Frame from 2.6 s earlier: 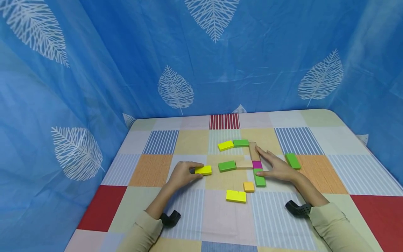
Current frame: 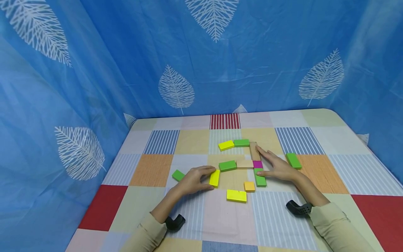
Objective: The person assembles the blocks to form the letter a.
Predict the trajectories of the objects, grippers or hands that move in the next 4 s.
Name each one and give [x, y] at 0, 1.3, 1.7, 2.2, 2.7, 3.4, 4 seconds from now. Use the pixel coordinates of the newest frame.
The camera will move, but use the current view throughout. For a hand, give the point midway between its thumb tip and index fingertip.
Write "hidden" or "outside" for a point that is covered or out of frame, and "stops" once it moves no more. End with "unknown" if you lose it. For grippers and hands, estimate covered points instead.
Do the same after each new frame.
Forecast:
green rectangular block: [179, 176] [179, 176] [179, 176] [179, 176] [179, 176] [184, 181] [211, 195]
left hand: [217, 179] [219, 179] [219, 179] [214, 176] [188, 175] [183, 181] [209, 195]

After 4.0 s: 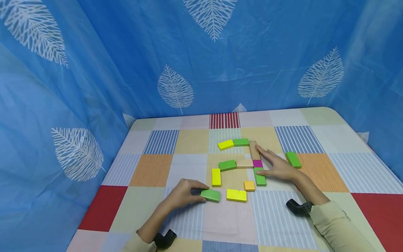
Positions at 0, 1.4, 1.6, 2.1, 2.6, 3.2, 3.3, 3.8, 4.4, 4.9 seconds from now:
green rectangular block: [211, 195] [233, 196] [233, 196] [233, 196] [233, 196] [233, 196] [233, 196] [233, 196] [231, 195] [229, 194]
left hand: [209, 196] [228, 185] [221, 176] [216, 175] stops

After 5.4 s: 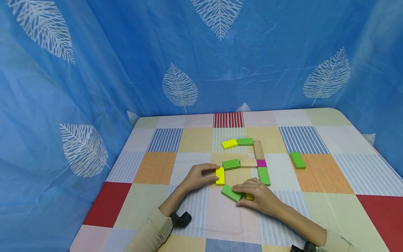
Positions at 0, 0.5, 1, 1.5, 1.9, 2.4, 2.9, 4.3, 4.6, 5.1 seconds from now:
right hand: [236, 199] [236, 198] [235, 199] [237, 198] [248, 192] [261, 196] [262, 200] [264, 188] [260, 184] [258, 186]

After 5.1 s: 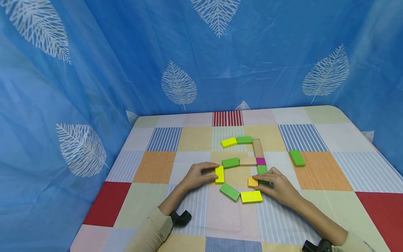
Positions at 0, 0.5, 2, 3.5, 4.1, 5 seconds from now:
small orange square block: [253, 183] [264, 180] [264, 187] stops
right hand: [256, 183] [268, 183] [270, 191] [274, 189] [297, 161] [298, 160]

